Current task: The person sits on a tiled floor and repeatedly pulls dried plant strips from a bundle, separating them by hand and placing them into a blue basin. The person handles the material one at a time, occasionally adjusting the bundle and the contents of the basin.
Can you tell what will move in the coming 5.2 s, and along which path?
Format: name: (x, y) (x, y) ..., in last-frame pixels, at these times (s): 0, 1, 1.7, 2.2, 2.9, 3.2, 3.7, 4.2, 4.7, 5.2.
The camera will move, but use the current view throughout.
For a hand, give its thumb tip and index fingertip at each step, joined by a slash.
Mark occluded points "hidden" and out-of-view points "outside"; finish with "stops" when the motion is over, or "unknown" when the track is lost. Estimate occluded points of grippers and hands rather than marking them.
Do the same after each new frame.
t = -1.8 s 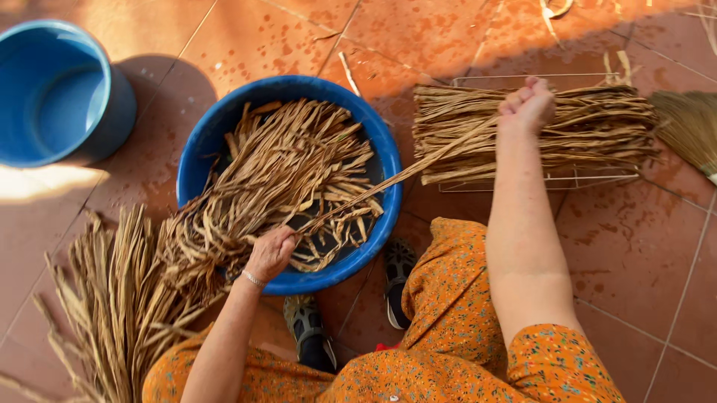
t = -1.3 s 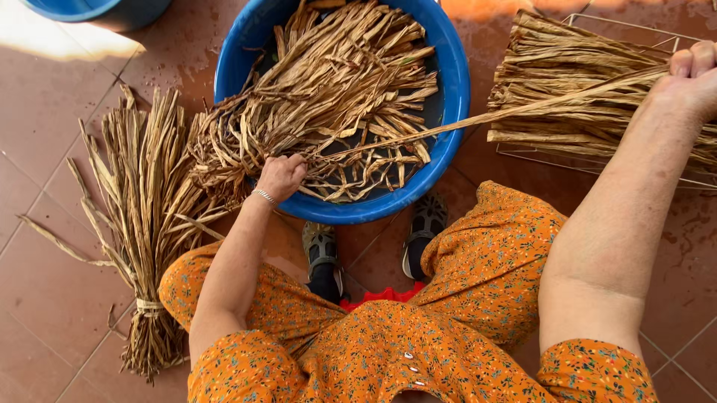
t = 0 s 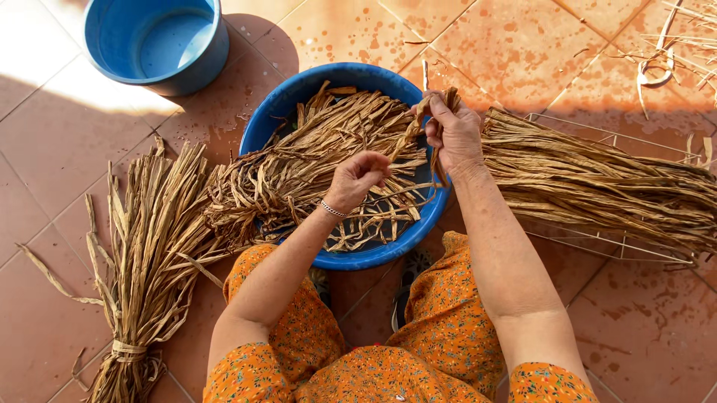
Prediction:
small bunch of dried plant strips: (435, 151) (397, 139) (419, 152) (401, 155) (429, 184) (423, 193) (435, 209) (464, 211) (462, 189) (446, 202)
left hand: (382, 171)/(389, 160) (388, 142)/(396, 146) (408, 144)/(412, 160) (396, 166)/(391, 182) (380, 205)/(378, 212) (366, 212)/(363, 222) (342, 229)/(339, 237) (325, 229)/(323, 231) (361, 190)/(358, 190) (383, 160)/(382, 152)
right hand: (439, 98)/(430, 98) (391, 126)/(386, 122) (430, 95)/(419, 104) (431, 95)/(423, 102) (527, 122)/(518, 122) (541, 132)/(531, 132) (584, 159)/(584, 157) (652, 180)/(640, 177) (530, 108)/(521, 116) (432, 132)/(429, 143)

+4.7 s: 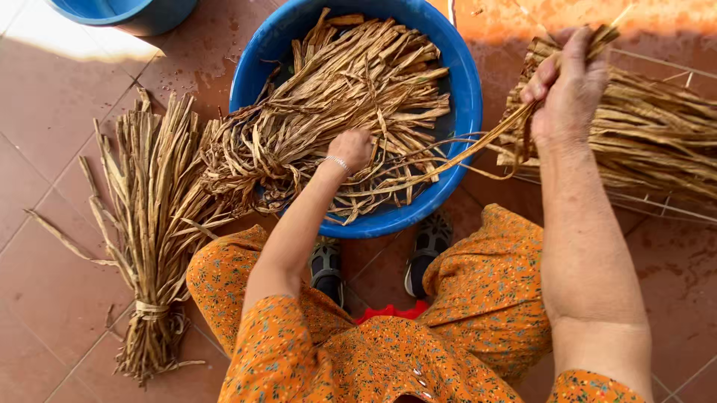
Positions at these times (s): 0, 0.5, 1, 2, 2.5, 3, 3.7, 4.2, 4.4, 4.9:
small bunch of dried plant strips: (487, 140) (467, 152) (449, 126) (401, 116) (435, 118) (467, 112) (512, 130) (523, 124) (510, 118) (489, 119)
left hand: (370, 140)/(366, 140) (392, 104)/(391, 94) (405, 131)/(412, 114) (386, 107)/(400, 120) (403, 148)/(411, 154) (397, 166)/(394, 178) (363, 185)/(364, 197) (364, 154)/(361, 143) (399, 129)/(402, 108) (418, 83)/(417, 71)
right hand: (585, 28)/(570, 40) (452, 68)/(447, 81) (440, 39)/(433, 40) (386, 75)/(376, 89) (504, 2)/(487, 13) outside outside (650, 17)/(627, 24) (602, 7)/(577, 20) (479, 44)/(470, 47)

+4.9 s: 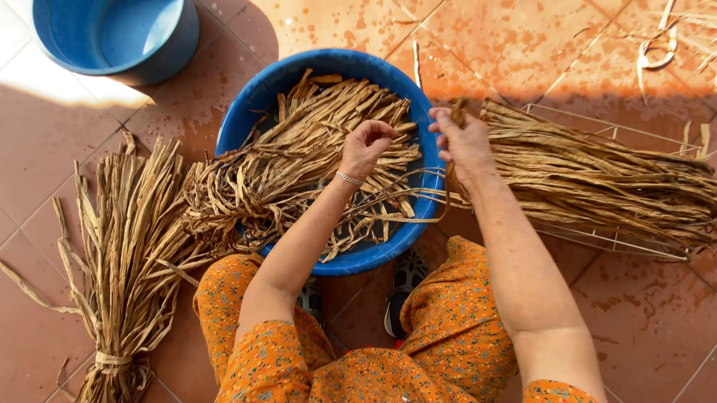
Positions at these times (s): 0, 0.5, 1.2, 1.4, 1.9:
small bunch of dried plant strips: (450, 174) (388, 156) (364, 146) (366, 152) (389, 165)
left hand: (390, 139)/(389, 129) (386, 134)/(394, 136) (367, 157)/(373, 165) (367, 165)/(369, 179) (365, 190)/(359, 207)
right hand: (439, 114)/(433, 115) (392, 119)/(384, 132) (372, 102)/(357, 112) (382, 96)/(369, 103) (444, 93)/(431, 97)

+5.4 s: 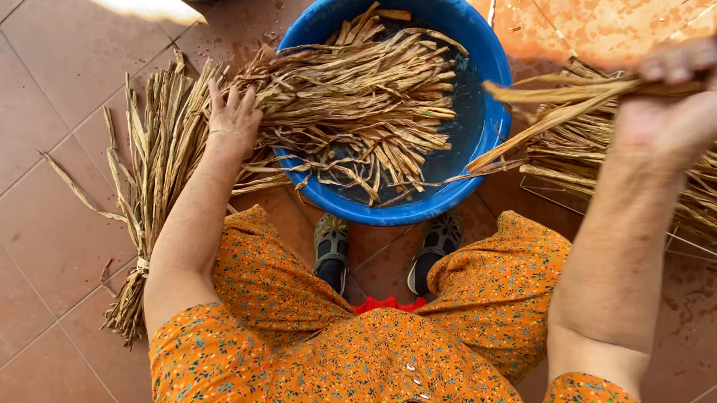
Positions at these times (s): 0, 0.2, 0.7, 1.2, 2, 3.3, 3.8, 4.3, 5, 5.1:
small bunch of dried plant strips: (549, 112) (510, 106) (477, 127) (490, 120) (445, 113) (567, 123) (611, 165) (547, 157) (465, 148) (453, 135)
left hand: (251, 128)/(257, 113) (317, 106)/(315, 101) (396, 84)/(398, 78) (467, 97)/(468, 92) (449, 72)/(452, 86) (419, 195)/(417, 195) (366, 202)/(366, 202) (348, 168)/(356, 161) (380, 73)/(382, 74) (386, 91)/(390, 87)
right hand: outside (638, 36)/(604, 33) (528, 46)/(521, 55) (511, 45)/(500, 44) (461, 37)/(437, 52) outside unknown

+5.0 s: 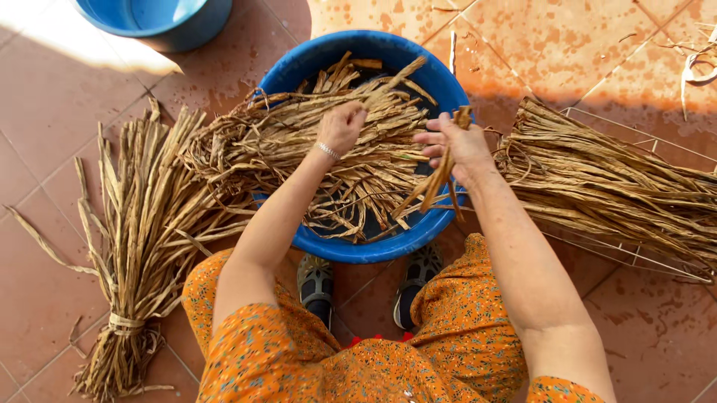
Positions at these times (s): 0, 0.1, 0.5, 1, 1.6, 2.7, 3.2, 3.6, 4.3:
small bunch of dried plant strips: (439, 177) (427, 166) (422, 169) (400, 176) (470, 136) (463, 202) (442, 213) (435, 186) (421, 133)
left hand: (361, 115)/(363, 115) (366, 130)/(370, 126) (379, 186)/(382, 167) (395, 137)/(403, 143) (464, 142)/(461, 160) (421, 226)/(411, 232) (380, 225)/(372, 225) (359, 229)/(364, 214) (396, 173)/(395, 170)
right hand: (446, 110)/(432, 121) (445, 103)/(428, 110) (424, 111)/(424, 109) (394, 122)/(380, 128) (490, 71)/(483, 74) (541, 97)/(533, 100) unknown

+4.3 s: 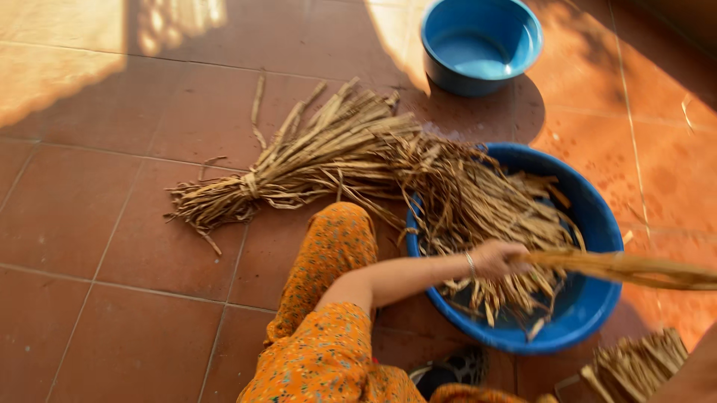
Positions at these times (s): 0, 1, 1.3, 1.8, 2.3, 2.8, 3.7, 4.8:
small bunch of dried plant strips: (605, 266) (441, 255) (452, 254) (582, 240) (533, 207) (466, 134) (458, 134) outside
left hand: (529, 272)/(529, 269) (414, 244)/(438, 248) (427, 247)/(438, 242) (576, 265)/(598, 222) (580, 156)/(561, 177) (448, 34)/(459, 55) (361, 15)/(372, 24) (661, 278)/(661, 293)
right hand: (707, 278)/(677, 269) (463, 289)/(478, 260) (481, 270)/(486, 271) (621, 214)/(599, 215) (542, 206)/(533, 187) (458, 225)/(457, 226) (545, 255)/(551, 249) unknown

